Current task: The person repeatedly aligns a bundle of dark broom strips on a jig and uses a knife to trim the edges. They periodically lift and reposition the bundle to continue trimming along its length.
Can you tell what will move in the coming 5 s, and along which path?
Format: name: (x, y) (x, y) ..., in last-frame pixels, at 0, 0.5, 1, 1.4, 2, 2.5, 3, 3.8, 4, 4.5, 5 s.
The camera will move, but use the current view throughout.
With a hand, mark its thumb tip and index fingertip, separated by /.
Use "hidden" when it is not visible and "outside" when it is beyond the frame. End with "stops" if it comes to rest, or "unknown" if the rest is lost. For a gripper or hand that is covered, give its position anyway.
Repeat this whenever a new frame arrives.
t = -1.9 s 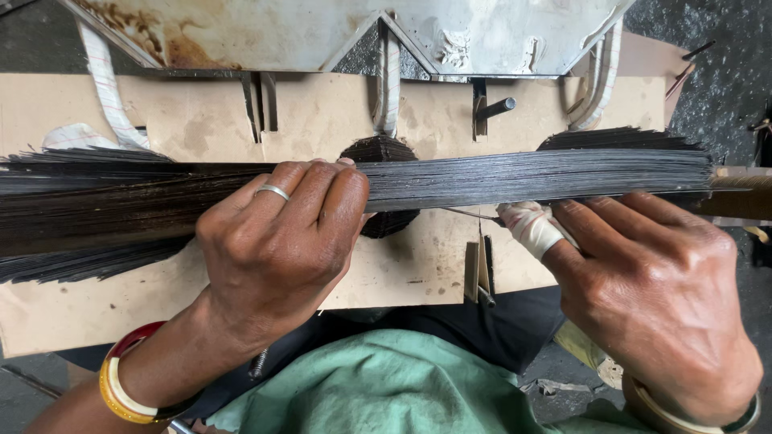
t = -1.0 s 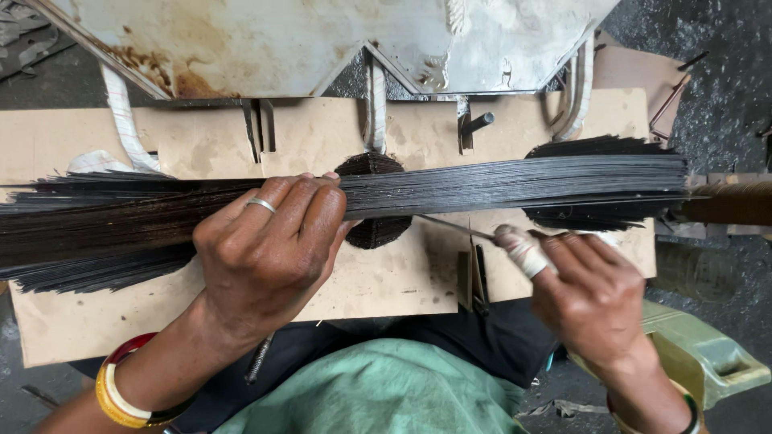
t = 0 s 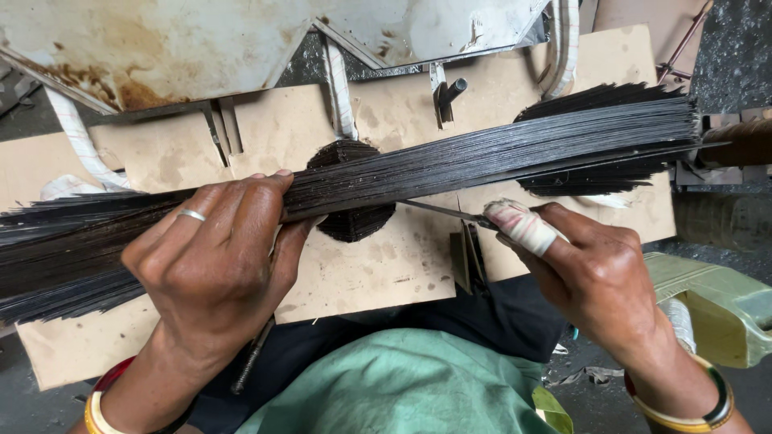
knife with dark wrapped handle: (480, 221) (449, 204) (442, 247) (448, 252) (450, 252) (451, 248) (449, 254) (454, 260) (457, 246) (463, 255) (486, 238)
left hand: (301, 201)/(277, 180) (304, 194)/(275, 182) (293, 216)/(275, 193) (296, 208)/(279, 218) (303, 215)/(292, 212) (300, 223)/(289, 221) (312, 216)/(283, 208) (287, 214)/(279, 221) (282, 228)/(268, 233) (299, 242)/(251, 240) (274, 211)/(246, 223)
right hand: (518, 245)/(502, 212) (505, 216)/(499, 200) (492, 279)/(470, 249) (498, 284)/(470, 247) (493, 286)/(475, 251) (493, 291)/(471, 251) (492, 289)/(472, 256) (491, 267)/(479, 250) (508, 266)/(480, 247) (505, 277)/(479, 257) (533, 264)/(510, 244)

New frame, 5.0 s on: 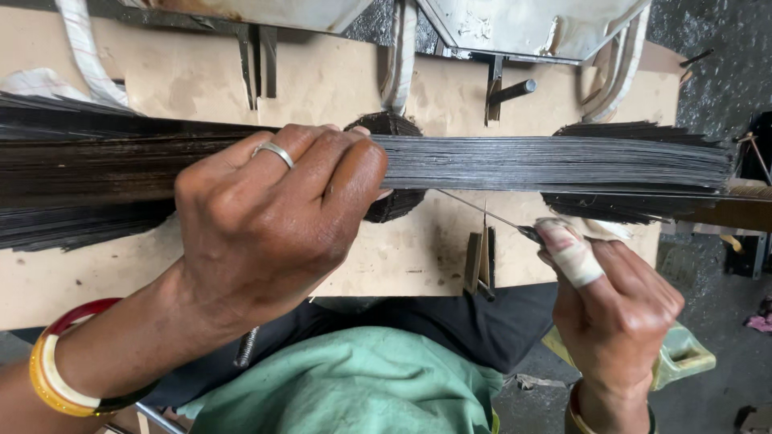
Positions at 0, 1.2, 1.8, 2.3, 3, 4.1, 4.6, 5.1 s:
knife with dark wrapped handle: (522, 229) (515, 242) (534, 266) (515, 274) (483, 290) (469, 266) stops
left hand: (382, 158)/(346, 167) (355, 155)/(342, 168) (375, 190)/(366, 162) (368, 179)/(367, 176) (375, 173)/(374, 169) (388, 199)/(379, 184) (401, 178)/(368, 178) (403, 182)/(400, 177)
right hand: (562, 259)/(550, 237) (549, 266)/(536, 240) (538, 253)/(538, 244) (520, 249)/(514, 224) (491, 282)/(490, 260) (481, 252)/(480, 253) stops

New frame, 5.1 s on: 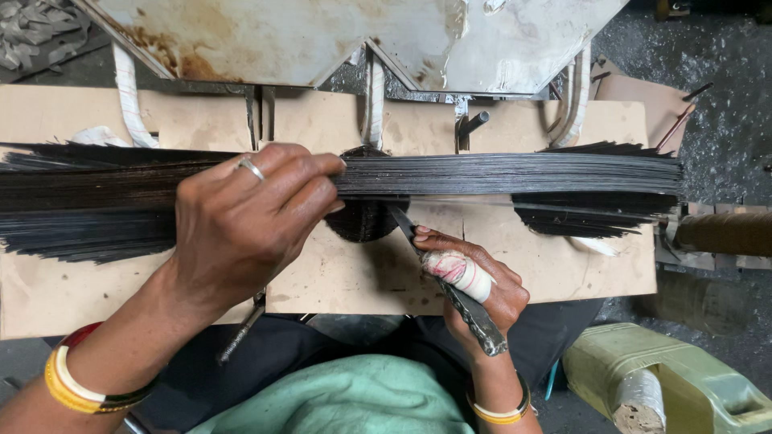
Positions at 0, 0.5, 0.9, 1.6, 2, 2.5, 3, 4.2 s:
knife with dark wrapped handle: (446, 282) (458, 260) (540, 350) (402, 263) stops
left hand: (343, 190)/(337, 186) (335, 200)/(338, 188) (323, 194)/(328, 185) (161, 231)/(178, 134) (172, 233)/(191, 135) (213, 243)/(234, 154) (331, 114)/outside (269, 324)/(272, 288)
right hand: (437, 255)/(429, 259) (451, 243)/(443, 238) (468, 321)/(462, 296) (464, 207)/(437, 143) (469, 188)/(427, 162) (456, 205)/(439, 162) (376, 87)/outside (413, 324)/(416, 330)

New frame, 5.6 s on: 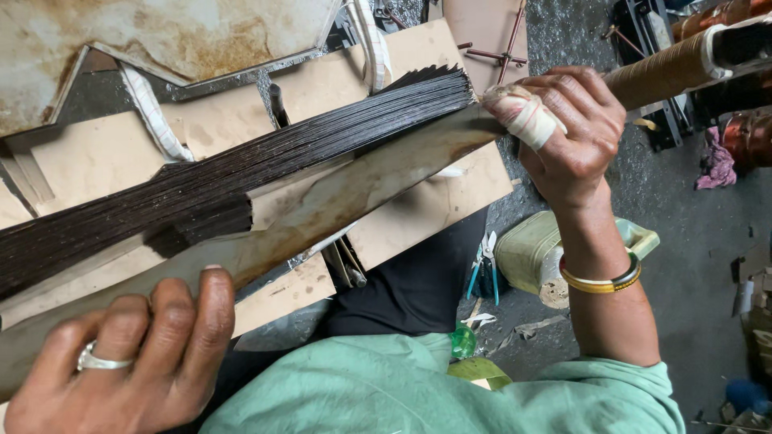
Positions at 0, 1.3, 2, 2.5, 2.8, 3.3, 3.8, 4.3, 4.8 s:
long thin metal strip with pointed ends: (271, 241) (237, 197) (251, 190) (264, 186) (247, 198) (258, 188) (256, 188) (111, 235) (111, 246)
left hand: (194, 315)/(200, 273) (205, 225)/(189, 196) (216, 219)/(211, 188) (202, 219)/(219, 179) (170, 221)/(194, 181) (200, 237)/(210, 204) (221, 206)/(229, 177) (131, 212)/(124, 212) (138, 212)/(130, 233)
right hand: (514, 106)/(491, 100) (501, 83)/(481, 71) (509, 83)/(484, 78) (508, 56)/(490, 45) (522, 75)/(509, 65) (520, 78)/(508, 72) (499, 89)/(487, 84) (495, 107)/(477, 91) (501, 110)/(484, 103)

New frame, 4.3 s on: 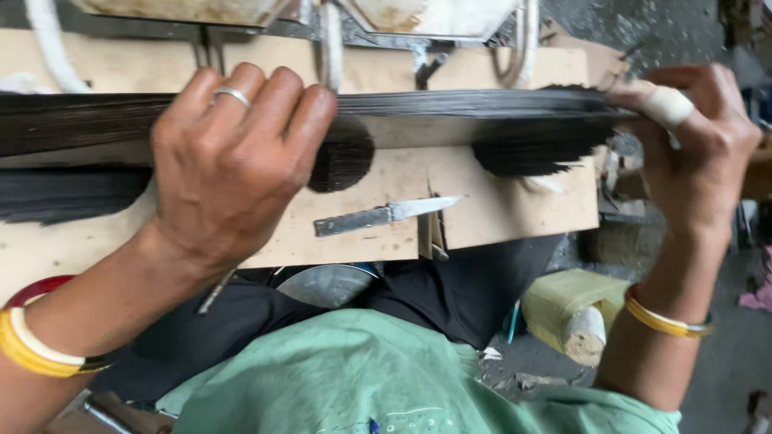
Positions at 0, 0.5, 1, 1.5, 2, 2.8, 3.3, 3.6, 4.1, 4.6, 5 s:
long thin metal strip with pointed ends: (259, 130) (248, 143) (237, 143) (234, 128) (317, 133) (221, 156) (226, 153) (226, 160) (223, 163) (231, 148) (244, 144)
left hand: (300, 109)/(296, 107) (303, 111)/(295, 127) (298, 99)/(283, 105) (240, 114)/(233, 126) (265, 154)/(258, 168) (271, 128)/(252, 147) (267, 127)/(256, 133) (267, 132)/(256, 147) (272, 145)/(261, 159) (262, 135)/(268, 130) (305, 154)/(297, 123)
right hand: (624, 110)/(616, 88) (629, 115)/(617, 103) (595, 118)/(582, 104) (574, 112)/(577, 88) (620, 87)/(616, 60) (620, 129)/(616, 114) (616, 124)/(611, 114) (614, 126)/(605, 114) (608, 127)/(604, 117) (612, 129)/(602, 118) (599, 127)/(597, 114)

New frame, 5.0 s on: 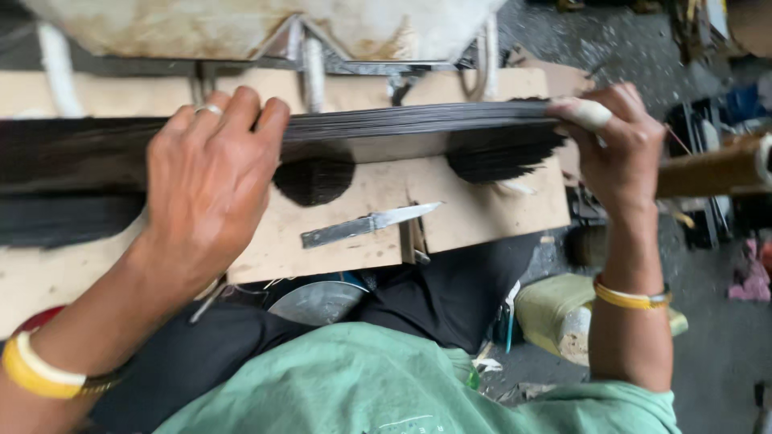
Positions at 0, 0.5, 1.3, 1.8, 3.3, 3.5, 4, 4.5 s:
long thin metal strip with pointed ends: (229, 147) (329, 149) (333, 142) (334, 138) (215, 155) (246, 162) (245, 177) (251, 168)
left hand: (284, 153)/(274, 122) (446, 113)/(452, 113) (462, 92)/(462, 95) (485, 95)/(486, 87) (245, 130)/(238, 133) (236, 130)/(230, 139) (219, 139)/(213, 160) (234, 121)/(230, 145)
right hand: (559, 117)/(554, 105) (619, 104)/(685, 77) (534, 128)/(574, 117) (526, 129)/(563, 120) unknown

